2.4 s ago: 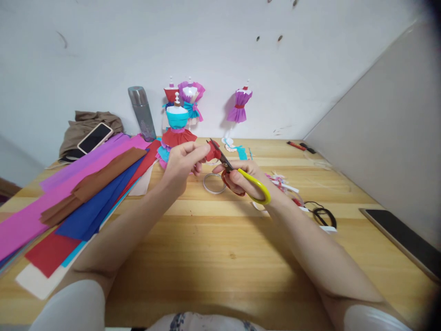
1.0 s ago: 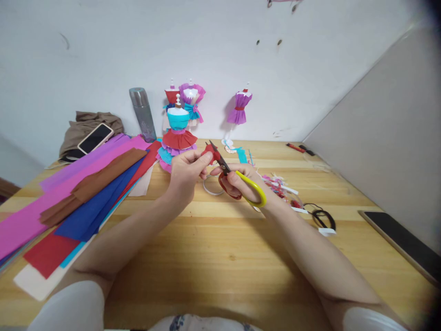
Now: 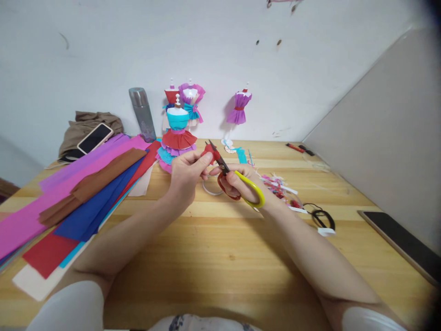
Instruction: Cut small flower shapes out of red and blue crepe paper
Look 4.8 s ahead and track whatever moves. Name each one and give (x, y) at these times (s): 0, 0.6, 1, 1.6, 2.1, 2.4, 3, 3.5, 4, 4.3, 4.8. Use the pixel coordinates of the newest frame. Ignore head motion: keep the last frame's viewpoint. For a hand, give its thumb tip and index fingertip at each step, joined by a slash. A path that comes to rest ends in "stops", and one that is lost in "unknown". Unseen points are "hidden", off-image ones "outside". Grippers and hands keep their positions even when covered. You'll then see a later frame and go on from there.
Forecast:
left hand: (216, 153)/(209, 167) (215, 153)/(210, 166) (214, 153)/(208, 163) (215, 151)/(209, 163) (216, 152)/(207, 163) (215, 152)/(205, 162) (212, 151)/(201, 159) (210, 150)/(202, 157) (215, 150)/(209, 157) (210, 151)/(203, 160) (212, 155)/(207, 163)
right hand: (226, 173)/(209, 177) (225, 172)/(209, 178) (224, 173)/(209, 178) (224, 173)/(207, 177) (220, 176)/(207, 177) (221, 176)/(208, 177) (219, 177)/(209, 177) (219, 177)/(210, 178) (217, 176)/(209, 178) (222, 175)/(210, 180) (224, 175)/(208, 180)

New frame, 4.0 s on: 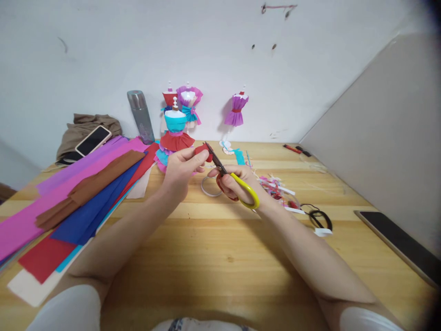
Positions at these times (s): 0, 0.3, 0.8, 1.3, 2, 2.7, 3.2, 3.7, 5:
left hand: (212, 152)/(207, 159) (208, 153)/(200, 162) (210, 157)/(205, 165) (209, 157)/(203, 167) (210, 157)/(204, 169) (212, 157)/(207, 166) (212, 156)/(207, 166) (211, 157)/(207, 165) (208, 155)/(203, 166)

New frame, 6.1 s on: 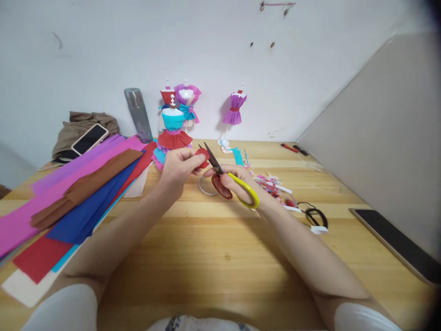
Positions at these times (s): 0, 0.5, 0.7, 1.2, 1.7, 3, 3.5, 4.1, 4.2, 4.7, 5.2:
scissors with yellow and red handles: (220, 172) (221, 171) (221, 171) (220, 171) (220, 173) (222, 174) (242, 154) (228, 165) (230, 164) (233, 162) (231, 160)
small red crepe paper piece: (203, 157) (203, 157) (203, 157) (203, 156) (202, 158) (198, 155) (213, 173) (218, 182) (218, 182) (217, 180) (212, 181)
left hand: (209, 155)/(202, 166) (209, 156)/(202, 166) (208, 156)/(202, 167) (209, 156)/(202, 166) (210, 156)/(200, 167) (205, 156)/(196, 164) (218, 173)/(208, 180) (224, 183)/(209, 190) (226, 183)/(211, 189) (225, 172)/(219, 183) (215, 183)/(208, 185)
right hand: (219, 177)/(202, 180) (220, 175)/(203, 180) (220, 174)/(204, 180) (220, 173)/(205, 181) (223, 175)/(203, 184) (216, 184)/(208, 183) (227, 168)/(222, 151) (221, 183)/(216, 172) (222, 181)/(215, 169) (226, 180)/(223, 168) (218, 175)/(215, 162)

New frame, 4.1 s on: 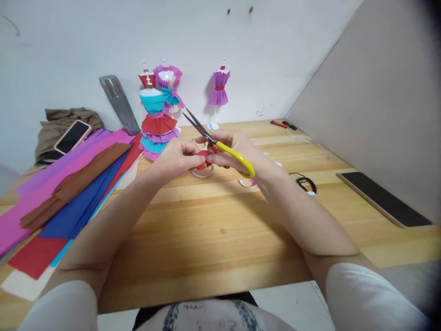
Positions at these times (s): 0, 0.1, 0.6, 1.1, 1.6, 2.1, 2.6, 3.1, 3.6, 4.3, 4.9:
scissors with yellow and red handles: (212, 141) (213, 140) (215, 136) (214, 135) (203, 193) (202, 203) stops
small red crepe paper piece: (203, 160) (204, 160) (202, 157) (197, 159) (176, 179) (177, 182) (179, 185) (179, 185) (183, 191) stops
left hand: (210, 159)/(195, 168) (211, 159)/(197, 168) (208, 148)/(205, 161) (200, 160)/(194, 163) (180, 178)/(178, 181) (180, 183)/(179, 187) (183, 185)/(181, 193) (182, 188)/(180, 197) (186, 192)/(182, 201) stops
right hand: (206, 160)/(200, 150) (208, 158)/(200, 147) (211, 156)/(207, 144) (201, 151)/(199, 140) (206, 191)/(196, 203) (202, 200)/(193, 213) (199, 206)/(192, 212) (198, 208)/(191, 208) (197, 206)/(191, 211) (196, 207)/(195, 211) (198, 207)/(195, 212)

